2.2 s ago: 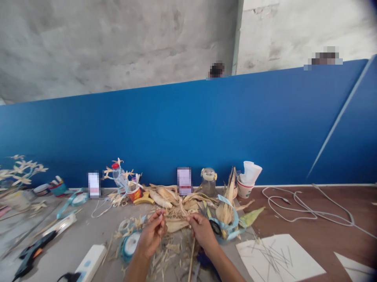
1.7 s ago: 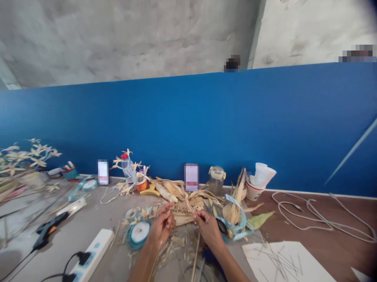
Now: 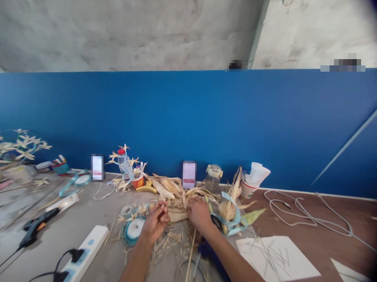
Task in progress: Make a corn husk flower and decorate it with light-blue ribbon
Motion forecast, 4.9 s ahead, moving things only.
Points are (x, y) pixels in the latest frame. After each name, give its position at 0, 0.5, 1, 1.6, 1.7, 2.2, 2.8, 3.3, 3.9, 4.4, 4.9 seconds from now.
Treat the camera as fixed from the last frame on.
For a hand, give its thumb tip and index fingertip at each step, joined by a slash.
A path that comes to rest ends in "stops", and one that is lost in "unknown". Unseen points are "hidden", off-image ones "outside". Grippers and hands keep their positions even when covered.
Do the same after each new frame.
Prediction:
small corn husk flower: (164, 204) (163, 203) (167, 206) (167, 206) (166, 206) (169, 206) (167, 206) (169, 207) (173, 209) stops
light-blue ribbon strip: (236, 215) (236, 215) (236, 215) (236, 215) (236, 215) (236, 215) (236, 215) (236, 215) (236, 215) (234, 204) (233, 230)
black-handled scissors: (216, 221) (216, 221) (216, 221) (216, 221) (216, 221) (216, 221) (216, 221) (216, 221) (216, 221) (216, 221) (200, 221)
left hand: (165, 206)/(165, 204) (166, 204)/(166, 206) (168, 205)/(168, 208) (169, 206)/(170, 209) (169, 206)/(170, 209) (170, 207)/(171, 209) (169, 207)/(170, 210) (171, 206)/(171, 209) (174, 209)/(174, 212) stops
right hand: (190, 207)/(189, 203) (193, 197)/(191, 193) (193, 191)/(190, 191) (205, 180)/(202, 179) (207, 182)/(203, 175) (205, 194)/(201, 196) (201, 193)/(199, 193) (202, 192)/(198, 189) (220, 215)/(218, 216) (216, 216)/(213, 213) (213, 215)/(214, 216)

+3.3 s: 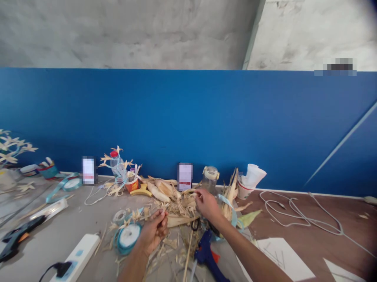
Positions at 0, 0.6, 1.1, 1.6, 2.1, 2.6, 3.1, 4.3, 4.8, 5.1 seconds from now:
light-blue ribbon strip: (231, 213) (231, 213) (233, 216) (233, 251) (224, 220) (274, 175) (189, 258) (186, 238) (168, 252) (176, 258)
black-handled scissors: (201, 222) (201, 222) (201, 222) (197, 230) (198, 234) stops
long pale corn husk strip: hidden hidden hidden hidden hidden hidden hidden (244, 195) (229, 195) (219, 194)
left hand: (165, 212)/(166, 215) (168, 214)/(169, 217) (168, 215)/(169, 218) (169, 215)/(169, 217) (168, 215)/(169, 217) (168, 215)/(169, 217) (164, 232)/(165, 234) (165, 219)/(165, 223) (164, 215)/(165, 217) (166, 218)/(168, 219)
right hand: (198, 195)/(194, 192) (216, 219)/(214, 220) (212, 220)/(209, 216) (209, 218)/(210, 220) (223, 178)/(226, 183) (300, 153)/(303, 159) (168, 200)/(176, 201) (238, 210)/(237, 214) unknown

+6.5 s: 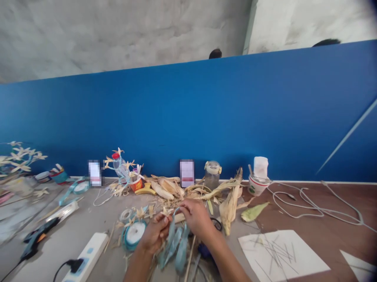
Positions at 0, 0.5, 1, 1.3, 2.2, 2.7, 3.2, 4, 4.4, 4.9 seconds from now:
small corn husk flower: (167, 216) (161, 215) (165, 216) (167, 215) (167, 212) stops
light-blue ribbon strip: (176, 239) (171, 240) (173, 242) (174, 240) (196, 222) (222, 202) (175, 210) (179, 210) (180, 210) (175, 216)
right hand: (181, 208)/(178, 211) (195, 193)/(193, 196) (175, 221)/(171, 205) (178, 207)/(173, 201) (227, 183)/(231, 180) (233, 183)/(229, 178) (184, 213)/(177, 207) (187, 209)/(183, 213) (186, 208)/(185, 215) (178, 212)/(178, 205)

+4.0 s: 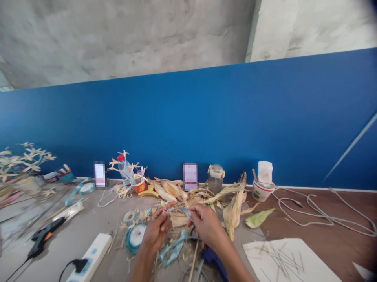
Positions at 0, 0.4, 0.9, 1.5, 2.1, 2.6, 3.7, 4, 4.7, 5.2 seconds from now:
small corn husk flower: (167, 211) (167, 210) (169, 212) (175, 213) (175, 214) (175, 215) (163, 210) (168, 210) (172, 211) (171, 211)
light-blue ribbon strip: (183, 212) (183, 212) (178, 219) (181, 213) (180, 216) (179, 218) (173, 242) (166, 235) (170, 239) (170, 242)
blue hot glue gun: (210, 257) (210, 257) (210, 257) (210, 257) (210, 257) (210, 257) (210, 257) (212, 252) (214, 248) (239, 242)
left hand: (168, 211)/(167, 213) (169, 213)/(169, 214) (169, 213)/(171, 212) (176, 215)/(177, 214) (177, 216)/(175, 214) (176, 217)/(175, 217) (165, 210)/(162, 209) (172, 211)/(169, 209) stops
right hand: (191, 212)/(186, 216) (189, 211)/(189, 218) (182, 214)/(182, 207) (185, 213)/(181, 214) (183, 213)/(180, 218) (183, 214)/(181, 220) unknown

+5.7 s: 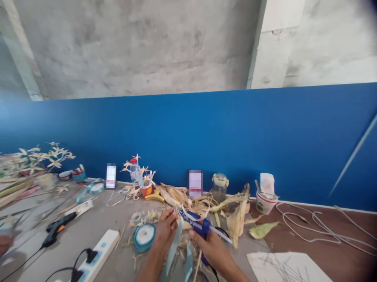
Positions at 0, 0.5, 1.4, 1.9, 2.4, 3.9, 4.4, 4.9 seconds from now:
small corn husk flower: (176, 212) (177, 213) (179, 213) (179, 213) (179, 213) (183, 215) (184, 215) (187, 215)
light-blue ribbon strip: (175, 242) (176, 243) (177, 243) (177, 244) (177, 244) (181, 243) (183, 247) (190, 251)
blue hot glue gun: (199, 226) (200, 227) (202, 224) (203, 224) (204, 223) (229, 222) stops
left hand: (178, 212)/(175, 210) (178, 212)/(176, 211) (179, 212)/(176, 212) (180, 212)/(176, 212) (180, 212)/(176, 212) (182, 215)/(179, 213) (182, 217)/(181, 212) (187, 222)/(187, 217)
right hand: (192, 231)/(191, 235) (191, 232)/(190, 228) (192, 229)/(191, 228) (192, 229)/(189, 231) (192, 231)/(189, 231) (185, 217)/(187, 213) (187, 217)/(185, 219) (188, 212)/(192, 221)

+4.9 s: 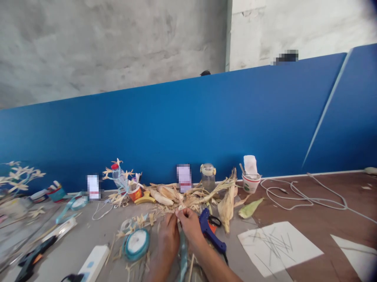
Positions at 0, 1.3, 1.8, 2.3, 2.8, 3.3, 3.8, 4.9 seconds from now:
right hand: (177, 210)/(182, 218) (174, 215)/(178, 219) (174, 215)/(173, 217) (177, 210)/(182, 217) (179, 212)/(182, 218) (179, 216)/(179, 210) (181, 217)/(182, 205) (178, 219)/(179, 198)

